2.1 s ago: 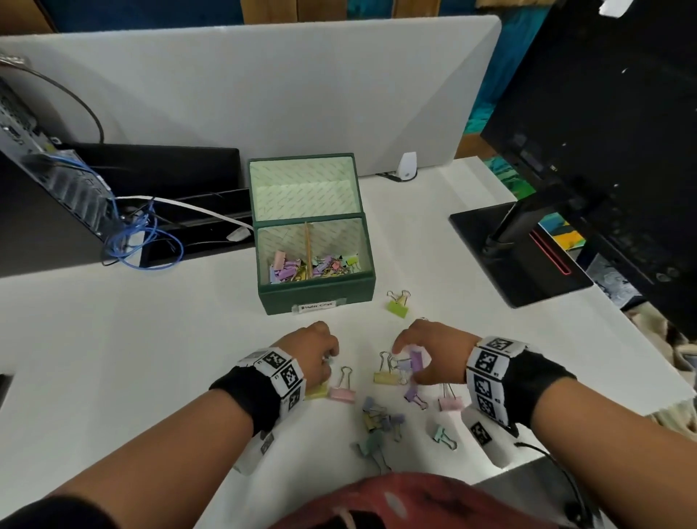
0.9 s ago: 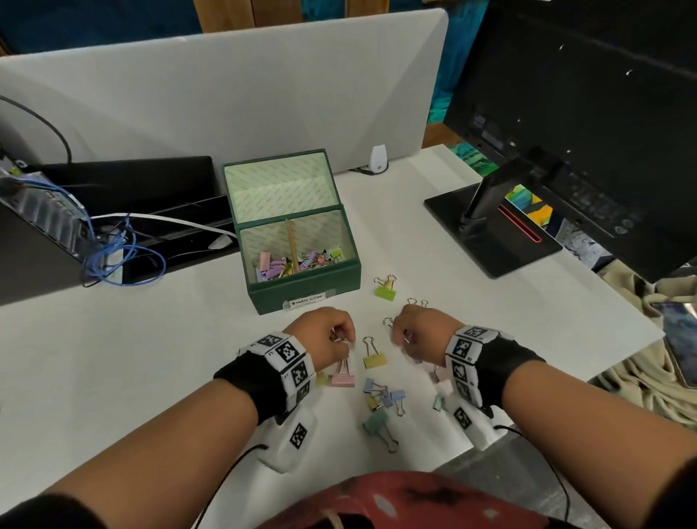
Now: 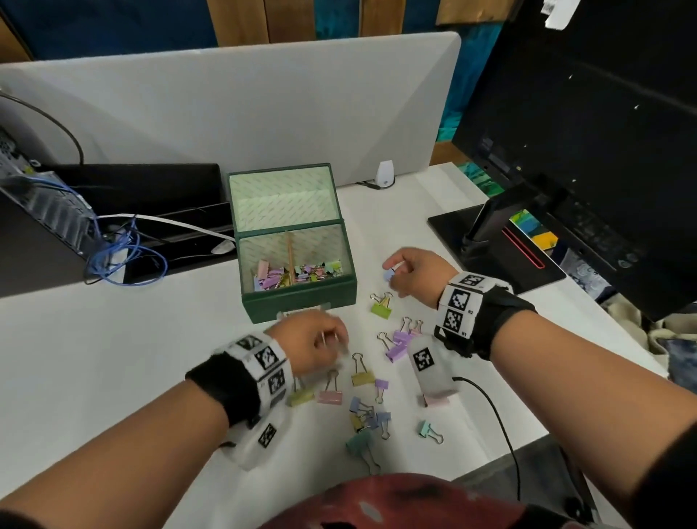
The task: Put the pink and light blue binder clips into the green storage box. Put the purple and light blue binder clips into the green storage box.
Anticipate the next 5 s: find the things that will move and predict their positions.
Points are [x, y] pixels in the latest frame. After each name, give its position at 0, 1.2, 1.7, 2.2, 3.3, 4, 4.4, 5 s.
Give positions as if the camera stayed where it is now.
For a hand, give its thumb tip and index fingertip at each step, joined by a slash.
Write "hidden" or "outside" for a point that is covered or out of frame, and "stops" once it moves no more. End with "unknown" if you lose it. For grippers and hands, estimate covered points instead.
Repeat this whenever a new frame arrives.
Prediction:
small light blue binder clip: [389, 275] hidden hidden [432, 368] [432, 368] hidden hidden [434, 358]
small yellow binder clip: [357, 421] [357, 421] [363, 406] hidden [312, 256] hidden hidden hidden
left hand: [338, 346]/[348, 342] [357, 407]/[364, 398] [371, 413]/[378, 399] [352, 398]/[355, 389] [321, 252]/[328, 249] [339, 386]/[348, 375] [368, 406]/[386, 380] [375, 378]/[385, 378]
right hand: [389, 278]/[384, 268] [429, 353]/[399, 328] [422, 350]/[411, 320] [429, 348]/[423, 341] [421, 309]/[424, 300] [357, 269]/[351, 264] [429, 371]/[409, 327] [430, 368]/[424, 352]

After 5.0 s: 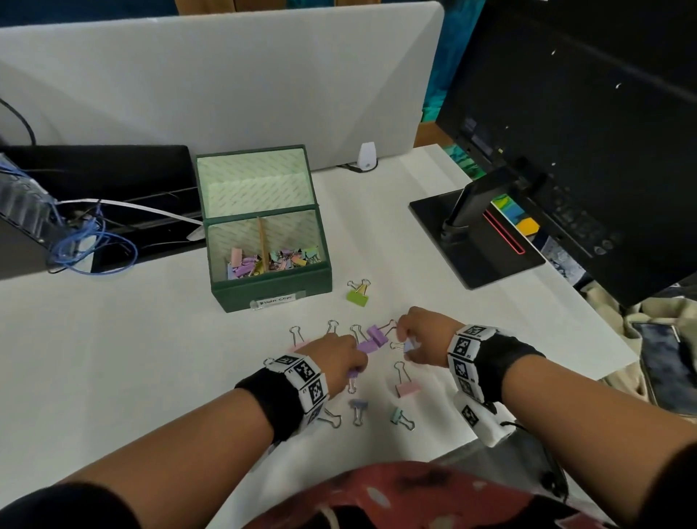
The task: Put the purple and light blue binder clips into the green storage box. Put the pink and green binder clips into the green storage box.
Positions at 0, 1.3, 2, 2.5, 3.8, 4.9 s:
lime green binder clip: [357, 297] [357, 297] [357, 297] [357, 297] [355, 310] [348, 298]
small purple binder clip: [353, 374] [274, 237] hidden hidden hidden hidden
small blue binder clip: [358, 407] [358, 407] [358, 407] [358, 407] [251, 285] [277, 242]
small light blue binder clip: [409, 345] [368, 285] hidden hidden hidden hidden
left hand: [349, 366]/[359, 366] [283, 243]/[279, 240] [350, 383]/[364, 375] [356, 405]/[374, 403] [252, 283]/[253, 278] [278, 240]/[281, 233]
right hand: [405, 355]/[399, 339] [357, 297]/[339, 284] [397, 427]/[383, 403] [404, 392]/[384, 384] [378, 312]/[378, 306] [368, 305]/[371, 297]

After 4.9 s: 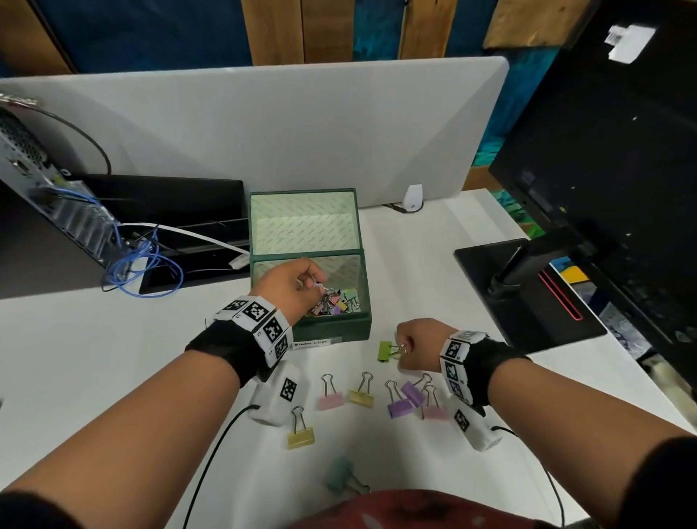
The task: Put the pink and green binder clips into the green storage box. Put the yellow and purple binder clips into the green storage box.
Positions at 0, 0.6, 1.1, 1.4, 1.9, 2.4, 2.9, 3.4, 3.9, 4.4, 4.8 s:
lime green binder clip: [386, 351] [378, 359] [378, 359] [384, 362] [359, 343] [273, 275] [283, 297] stops
yellow binder clip: [301, 437] [301, 437] [301, 437] [301, 437] [301, 437] [301, 437] [301, 437] [301, 437] [305, 434] [321, 405] hidden
yellow binder clip: [360, 398] [360, 398] [360, 398] [360, 398] [360, 398] [360, 398] [360, 398] [360, 398] [360, 398] [364, 400] [374, 389]
left hand: [322, 286]/[325, 280] [323, 293]/[330, 287] [365, 332]/[373, 322] [380, 368]/[394, 358] [362, 352]/[373, 349] [278, 287]/[286, 270] [292, 346]/[300, 339] [294, 444]/[304, 399] [307, 450]/[324, 381] [328, 419]/[338, 390] [321, 400]/[334, 390]
right hand: [406, 361]/[410, 352] [386, 370]/[380, 342] [417, 352]/[409, 344] [429, 371]/[418, 355] [430, 349]/[425, 345] [433, 359]/[437, 353] [435, 361]/[437, 360] [345, 282]/[333, 263] [405, 396]/[393, 375] [369, 410]/[351, 385] [382, 399]/[364, 384]

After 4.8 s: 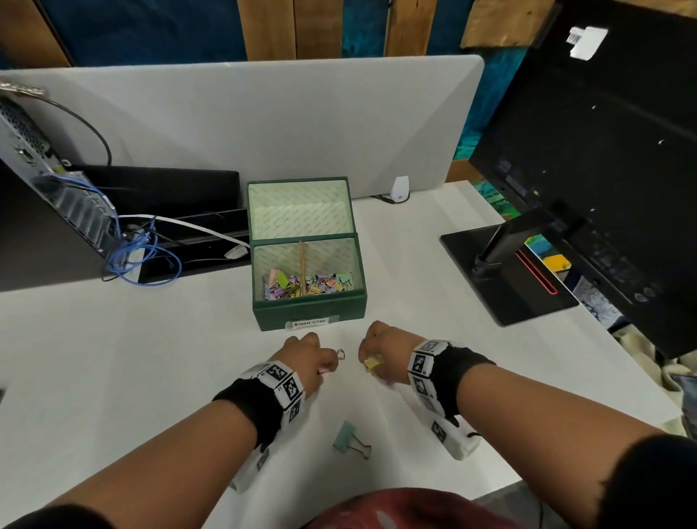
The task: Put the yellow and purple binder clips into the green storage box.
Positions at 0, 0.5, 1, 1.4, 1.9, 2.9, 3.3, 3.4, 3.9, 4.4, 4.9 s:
pink binder clip: [328, 365] [327, 360] [268, 289] stops
yellow binder clip: [371, 362] [358, 314] [299, 340] [299, 340] [303, 342] [331, 388] [343, 408] stops
pink binder clip: [427, 379] [427, 379] [427, 379] [427, 379] [427, 379] [417, 369] [421, 367] [422, 364] [407, 313] [296, 270] hidden
large mint binder clip: [345, 437] [345, 437] [345, 437] [345, 437] [345, 437] [348, 435] [314, 388] [304, 374] [242, 285] [266, 299] [266, 299]
left hand: [323, 373]/[334, 365] [313, 368]/[325, 370] [271, 291]/[273, 285] [282, 269]/[292, 254] [306, 355]/[319, 331] [347, 455]/[361, 418] [327, 418]/[329, 410] [323, 410]/[323, 404] [274, 279]/[268, 268] [274, 290]/[283, 283] [331, 414]/[354, 385]
right hand: [380, 369]/[362, 358] [356, 319]/[350, 311] [320, 309]/[312, 310] [410, 345]/[402, 341] [427, 393]/[414, 339] [414, 385]/[413, 363] [419, 382]/[414, 371] [418, 383]/[414, 372] [405, 326]/[404, 324] [316, 275]/[297, 247] [386, 388]/[368, 360]

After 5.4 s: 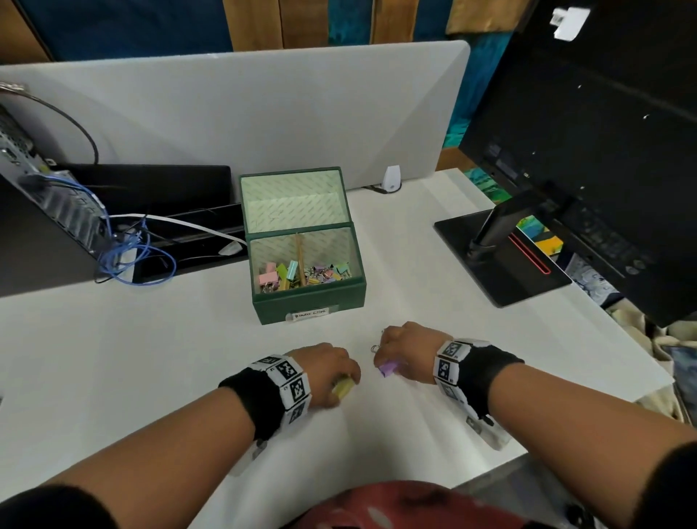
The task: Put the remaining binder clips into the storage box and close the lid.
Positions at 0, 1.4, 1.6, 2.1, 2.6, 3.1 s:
green storage box lid: [295, 201] [295, 201] [295, 201] [282, 227] [285, 227] [294, 260]
yellow binder clip: [343, 387] [257, 318] stops
purple binder clip: [388, 368] [325, 265] [272, 280] [260, 321] stops
left hand: [341, 399]/[360, 378] [259, 303]/[245, 257] [258, 311]/[243, 267] [262, 316]/[238, 277] [261, 320]/[237, 276] [190, 285]/[212, 286]
right hand: [390, 373]/[373, 367] [327, 272]/[323, 267] [277, 283]/[269, 278] [314, 207]/[319, 197] [308, 190]/[329, 202] [333, 235]/[331, 229]

